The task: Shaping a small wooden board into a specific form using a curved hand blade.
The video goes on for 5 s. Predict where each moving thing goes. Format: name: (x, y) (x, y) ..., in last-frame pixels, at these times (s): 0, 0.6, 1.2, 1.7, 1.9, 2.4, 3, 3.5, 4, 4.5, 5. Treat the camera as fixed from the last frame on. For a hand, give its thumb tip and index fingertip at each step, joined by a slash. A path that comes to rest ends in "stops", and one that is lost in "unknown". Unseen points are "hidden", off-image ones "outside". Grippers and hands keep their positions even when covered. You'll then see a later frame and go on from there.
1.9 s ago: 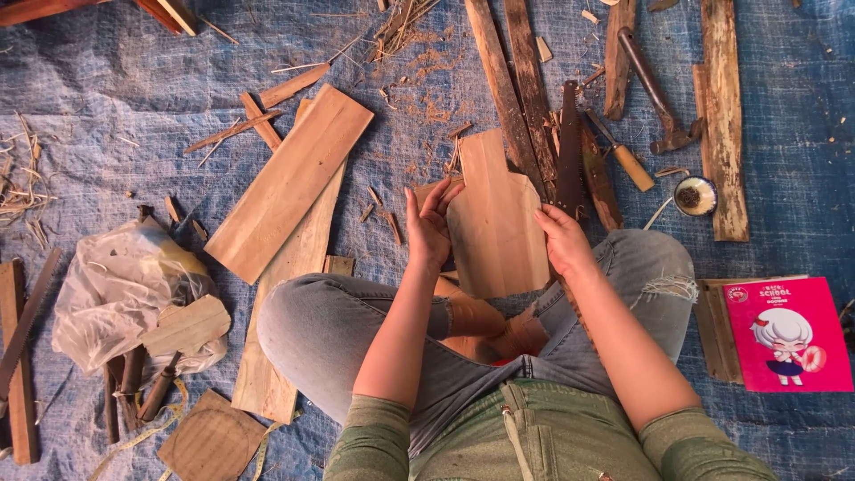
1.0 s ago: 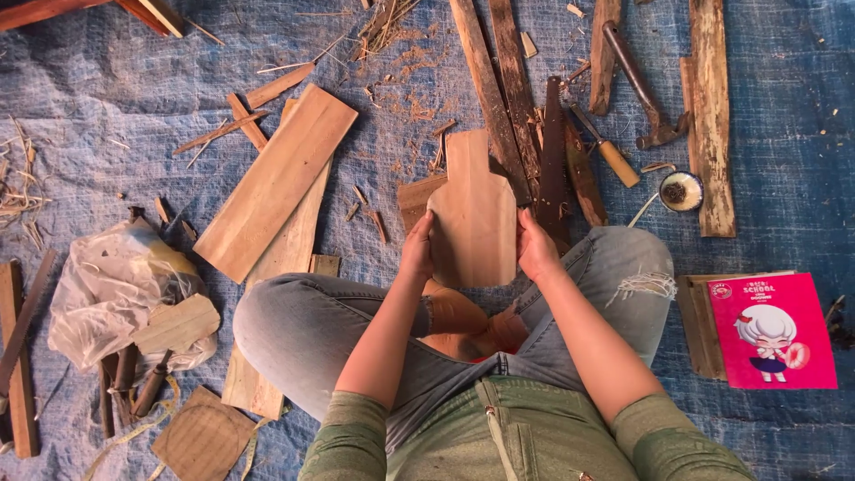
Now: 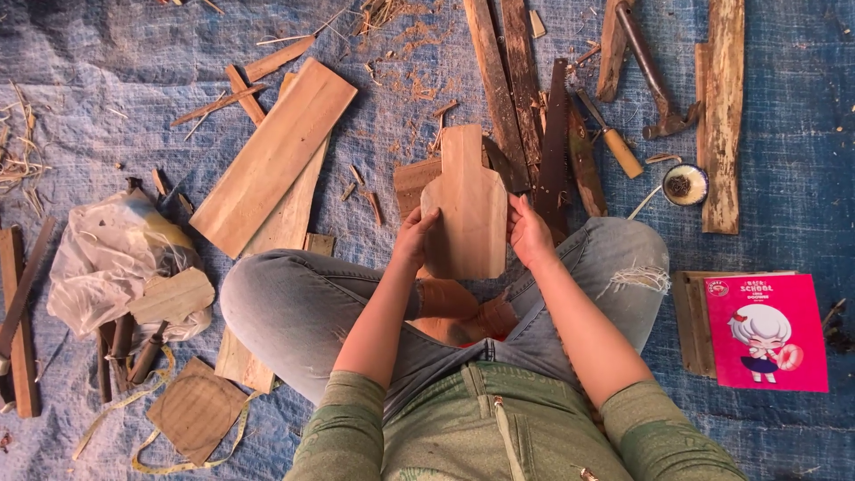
paddle-shaped wooden board: (465, 207) (466, 212) (423, 190) (399, 184) (398, 191) (419, 187) (430, 180) (443, 177) (449, 178) (457, 182) (462, 184)
long-handled curved blade: (540, 261) (540, 261) (532, 271) (537, 268) (554, 271) (525, 283) (526, 285) (527, 282) stops
left hand: (434, 211)/(431, 205) (434, 206)/(431, 200) (360, 154)/(356, 152) (334, 166)/(331, 169) (348, 165)/(344, 164) (412, 170)/(408, 157) (434, 175)/(421, 153) (446, 174)/(436, 145) (448, 177)/(444, 146) (456, 185)/(455, 164) (461, 191)/(463, 165)
right hand: (523, 193)/(503, 189) (502, 214)/(503, 195) (518, 230)/(522, 210) (531, 237)/(521, 243) (544, 262)/(546, 254) (507, 267)/(503, 258) (510, 270)/(505, 265) (515, 266)/(506, 268) (501, 269)/(508, 252) (520, 251)/(509, 265) (521, 248)/(510, 264)

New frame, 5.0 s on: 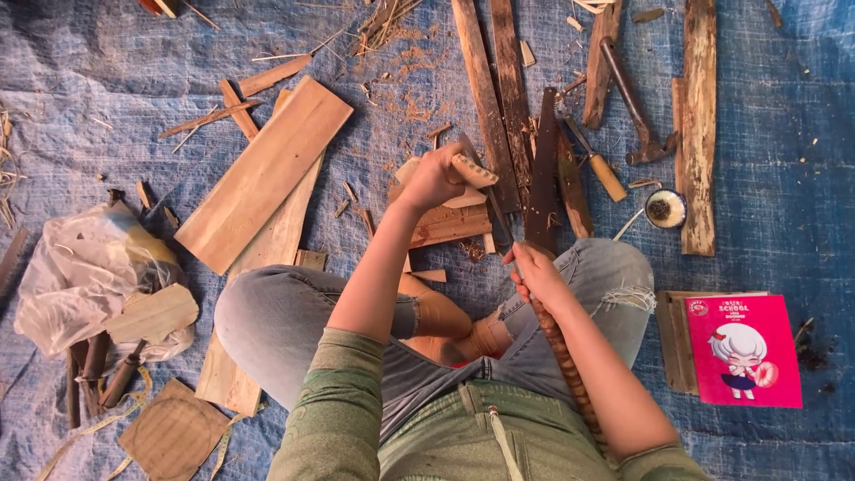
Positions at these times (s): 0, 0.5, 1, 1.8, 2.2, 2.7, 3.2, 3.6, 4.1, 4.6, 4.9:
paddle-shaped wooden board: (462, 182) (461, 181) (460, 179) (459, 182) (455, 176) (415, 198) (461, 263) (480, 253) (484, 248) stops
long-handled curved blade: (525, 271) (524, 269) (523, 265) (514, 265) (517, 263) (521, 273) (543, 309) stops
left hand: (462, 188)/(464, 163) (459, 190)/(460, 166) (459, 188)/(457, 165) (455, 190)/(458, 167) (454, 184)/(453, 158) (399, 174)/(382, 178) (422, 200)/(424, 205) (412, 195)/(451, 207) (459, 248)/(456, 225) stops
right hand: (518, 244)/(507, 260) (516, 241)/(506, 258) (515, 237)/(504, 255) (506, 237)/(500, 257) (509, 230)/(500, 251) (506, 252)/(511, 258) (489, 200)/(475, 206) (515, 206)/(519, 207) (529, 215)/(535, 211) stops

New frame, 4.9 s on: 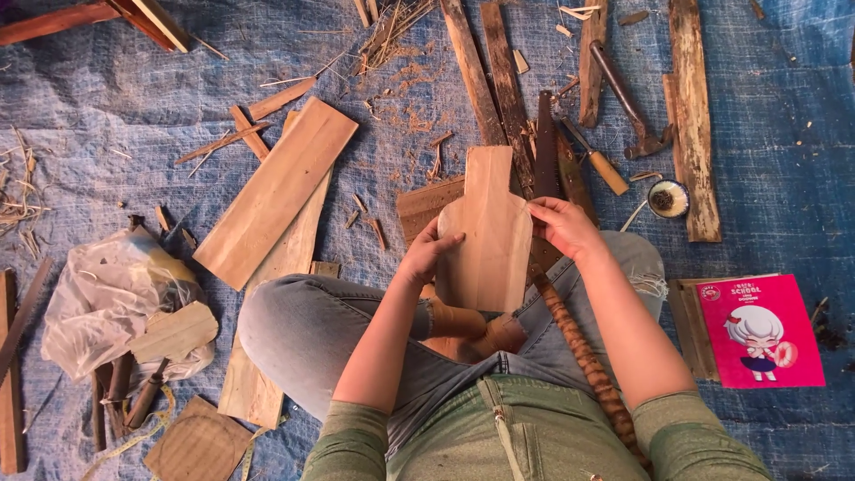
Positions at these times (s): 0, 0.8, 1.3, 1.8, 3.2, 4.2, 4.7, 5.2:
paddle-shaped wooden board: (485, 234) (485, 236) (480, 227) (488, 229) (508, 233) (496, 191) (443, 211) (435, 224)
long-handled curved blade: (540, 278) (540, 278) (540, 278) (540, 278) (540, 278) (540, 278) (537, 271) (513, 242)
left hand: (463, 239)/(456, 219) (463, 233)/(456, 220) (456, 227)/(449, 216) (465, 229)/(458, 217) (490, 226)/(470, 206) (481, 234)/(477, 214) (431, 219)/(426, 204) (410, 219)/(407, 203)
right hand: (529, 204)/(527, 204) (530, 206)/(529, 204) (528, 213)/(524, 198) (524, 215)/(524, 191) (541, 221)/(539, 211) (500, 217)/(503, 201) (512, 250)/(516, 244) (490, 224)/(492, 245)

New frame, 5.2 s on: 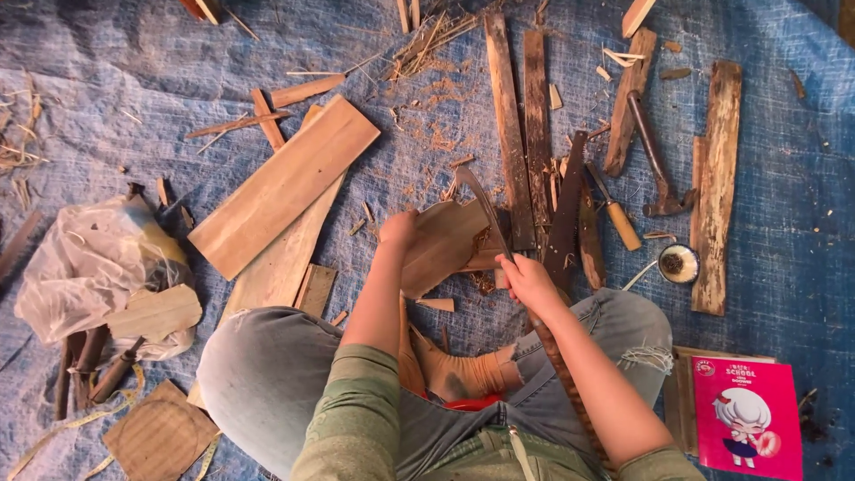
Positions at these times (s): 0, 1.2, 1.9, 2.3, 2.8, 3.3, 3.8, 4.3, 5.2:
paddle-shaped wooden board: (441, 243) (446, 215) (463, 222) (469, 220) stops
long-handled curved blade: (526, 291) (529, 286) (521, 283) (521, 275) (521, 266) (520, 264) (516, 261) (522, 260) (516, 264)
left hand: (416, 234)/(415, 216) (423, 205)/(432, 203) (442, 221)/(445, 222) (451, 227)/(454, 226) stops
right hand: (501, 260)/(499, 281) (514, 260)/(506, 262) (498, 256)/(501, 261) (502, 249)/(504, 260) (500, 242)/(501, 251) (497, 242)/(504, 252) (495, 240)/(501, 250) (504, 235)/(503, 242) (496, 241)/(503, 249)

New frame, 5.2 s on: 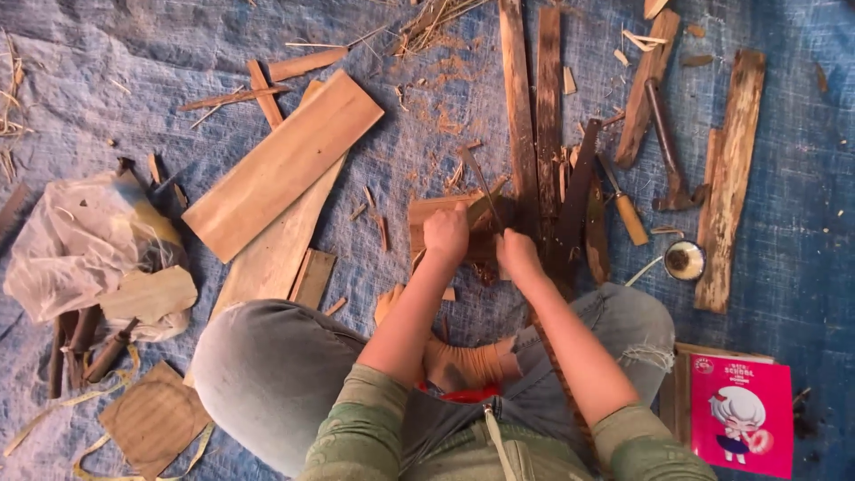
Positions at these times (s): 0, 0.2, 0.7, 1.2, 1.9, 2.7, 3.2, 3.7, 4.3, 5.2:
paddle-shaped wooden board: (474, 211) (474, 213) (476, 220) (476, 216) (483, 188) (508, 285) (507, 282) (501, 280) (483, 246) (472, 218)
long-handled curved blade: (517, 263) (524, 261) (519, 272) (527, 260) (552, 415) (552, 415) (552, 415) (552, 415) (545, 354) (694, 377)
left hand: (453, 217)/(458, 219) (453, 219)/(456, 222) (458, 223)/(460, 225) (457, 218)/(459, 216) (473, 225)/(502, 208) (456, 230)/(477, 225) (477, 259)/(478, 236) (480, 265)/(478, 239) (432, 224)/(439, 220) (433, 230)/(431, 205)
right hand: (497, 237)/(504, 245) (507, 229)/(503, 236) (497, 243)/(505, 251) (507, 230)/(514, 241) (511, 238)/(516, 209) (523, 275)/(538, 248) (557, 248)/(557, 243) (550, 251)/(547, 252) (521, 324)/(544, 308) (672, 344)/(677, 317)

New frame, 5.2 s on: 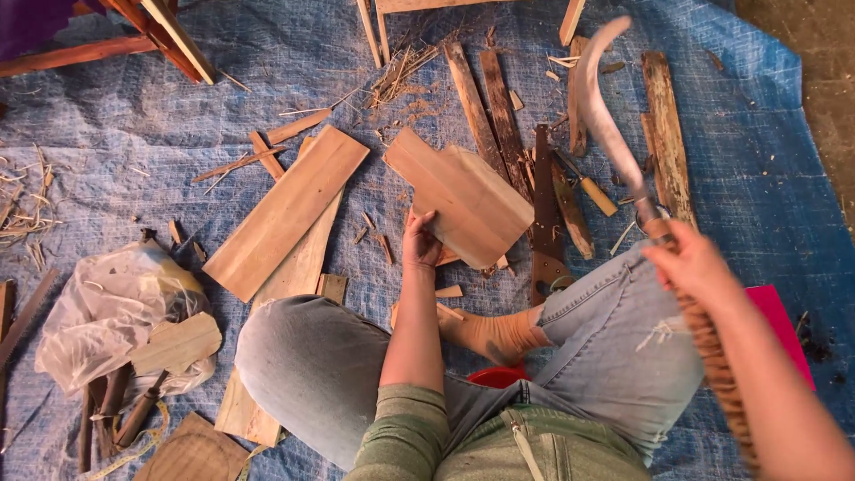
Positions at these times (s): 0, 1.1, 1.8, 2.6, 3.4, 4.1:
paddle-shaped wooden board: (462, 200) (465, 199) (459, 186) (454, 174) (449, 162) (452, 159)
long-handled curved blade: (660, 238) (588, 144) (606, 137) (543, 179) (533, 177) (537, 157)
left hand: (431, 215)/(425, 196) (428, 192)/(423, 185) (444, 145)/(442, 134) (446, 150)/(447, 140) (448, 140)/(454, 130) (452, 142)/(454, 135)
right hand: (649, 255)/(647, 234) (572, 179)/(577, 173) (578, 180)/(579, 173) (533, 198)/(529, 215) (530, 197)/(528, 211) (533, 180)/(535, 192)

